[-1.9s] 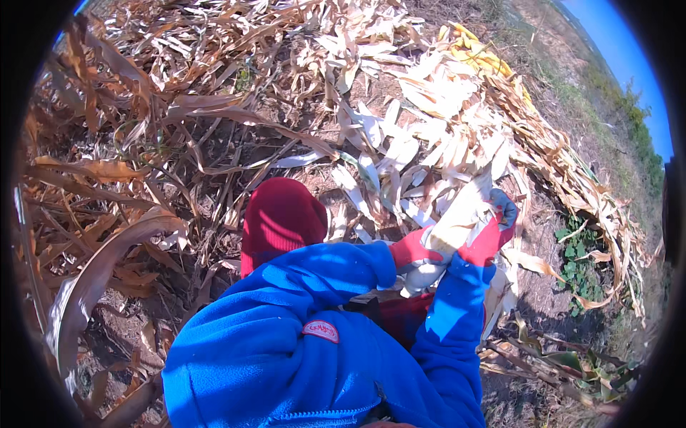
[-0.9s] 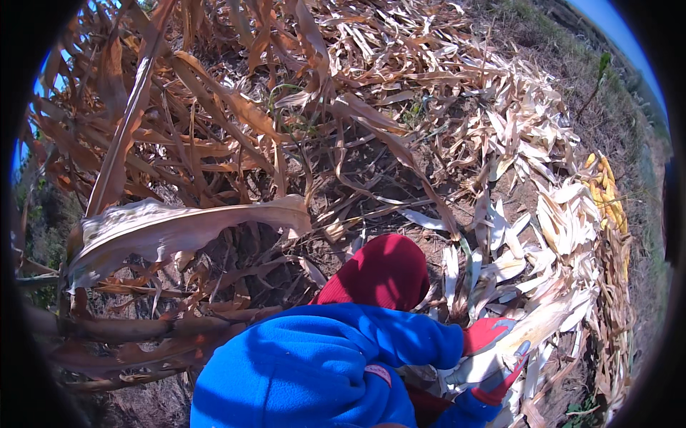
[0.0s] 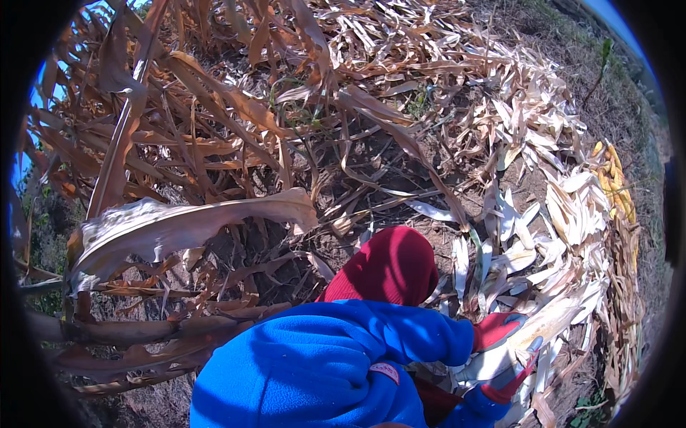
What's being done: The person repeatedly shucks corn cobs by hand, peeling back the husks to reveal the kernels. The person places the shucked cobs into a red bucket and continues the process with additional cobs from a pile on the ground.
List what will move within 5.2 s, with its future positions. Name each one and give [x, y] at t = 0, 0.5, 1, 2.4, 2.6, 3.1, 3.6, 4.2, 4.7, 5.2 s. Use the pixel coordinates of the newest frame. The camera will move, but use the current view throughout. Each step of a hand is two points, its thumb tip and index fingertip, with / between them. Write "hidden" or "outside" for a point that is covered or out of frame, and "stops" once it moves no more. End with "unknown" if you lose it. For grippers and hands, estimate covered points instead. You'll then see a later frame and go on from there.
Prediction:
corn ear in pale husk: [522, 338] [524, 337] [534, 329] [558, 356] [552, 367] [529, 398] [526, 411] [549, 401] [550, 413] [559, 406]
left hand: [517, 327]/[523, 317] [519, 327]/[525, 317] [511, 361]/[529, 321] [523, 344]/[530, 340] [513, 356]/[523, 344] [495, 370]/[485, 393] [456, 403]/[481, 395] [450, 400]/[479, 382] [449, 400]/[478, 381] [467, 395]/[493, 376]
right hand: [512, 355]/[532, 344] [513, 353]/[527, 342] [504, 353]/[523, 348] [533, 347]/[541, 334] [543, 343]/[536, 336] [570, 362]/[565, 341] [582, 380]/[582, 360] [576, 390]/[576, 367] [569, 383]/[569, 363] [558, 363]/[572, 358]

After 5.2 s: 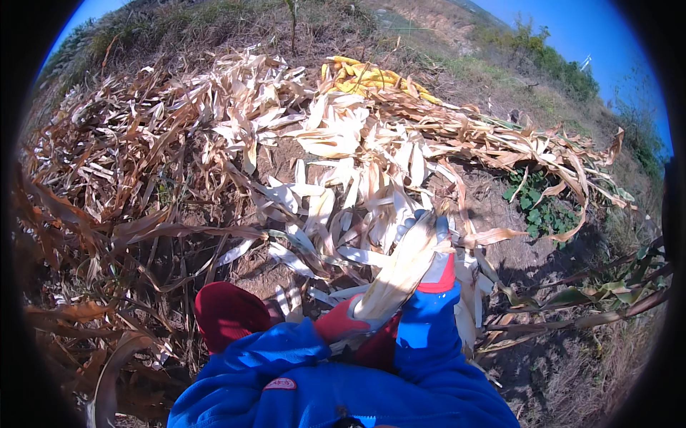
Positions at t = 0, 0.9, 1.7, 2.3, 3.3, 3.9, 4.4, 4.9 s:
corn ear in pale husk: [400, 272] [296, 277] [381, 355] [434, 317] [461, 20] stops
left hand: [375, 325]/[380, 294] [280, 257]/[292, 258] [396, 372]/[359, 357] [212, 372]/[221, 370] [135, 276]/[145, 285] unknown
right hand: [411, 232]/[421, 215] [341, 272]/[325, 278] [393, 331]/[373, 343] [479, 284]/[446, 292] [489, 4]/[474, 6] outside [399, 68]/[393, 87] outside

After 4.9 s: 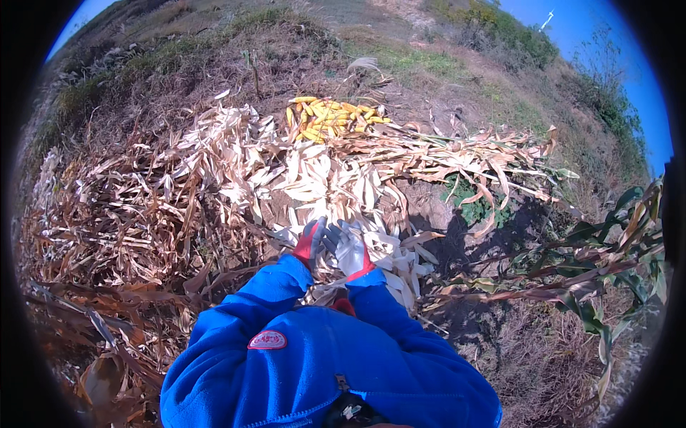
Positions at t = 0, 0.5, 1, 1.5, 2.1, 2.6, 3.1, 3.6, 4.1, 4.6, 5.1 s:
red and grey work glove: hidden hidden hidden hidden hidden [333, 240] [224, 232] [270, 291] stops
left hand: [317, 226]/[323, 221] [310, 226]/[307, 222] [313, 230]/[306, 221] [327, 220]/[346, 223] [329, 231]/[336, 231] [330, 211]/[335, 219] [205, 217]/[216, 224] [265, 258]/[267, 265] stops
right hand: [357, 226]/[337, 223] [304, 233]/[302, 224] [303, 252]/[307, 237] [388, 226]/[365, 216] [353, 233]/[343, 227] [318, 230]/[321, 217] [389, 347]/[391, 340] [384, 361]/[383, 353] [370, 347]/[368, 338] [371, 346]/[368, 336] [382, 354]/[378, 344]

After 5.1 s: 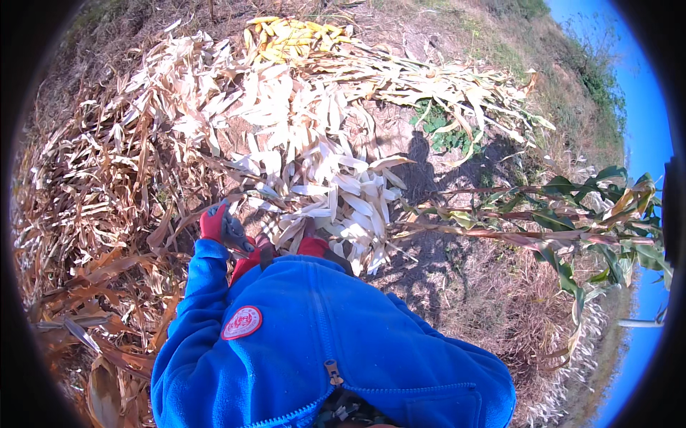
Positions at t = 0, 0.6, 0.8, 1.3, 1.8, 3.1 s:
red and grey work glove: [236, 233] [255, 237] [280, 232] [301, 244] [339, 208] [380, 172]
black rectangular device: hidden [439, 226] [398, 199] [356, 203] [387, 169] [443, 167]
left hand: [223, 201]/[226, 213] [258, 205]/[253, 217] [297, 205]/[294, 204] [331, 232]/[343, 174] [364, 182]/[372, 150] [435, 163]/[427, 165]
right hand: [361, 291]/[355, 280] [452, 235]/[448, 210] [412, 199]/[405, 180] [368, 199]/[356, 187] [407, 180]/[400, 155] [464, 181]/[455, 134]

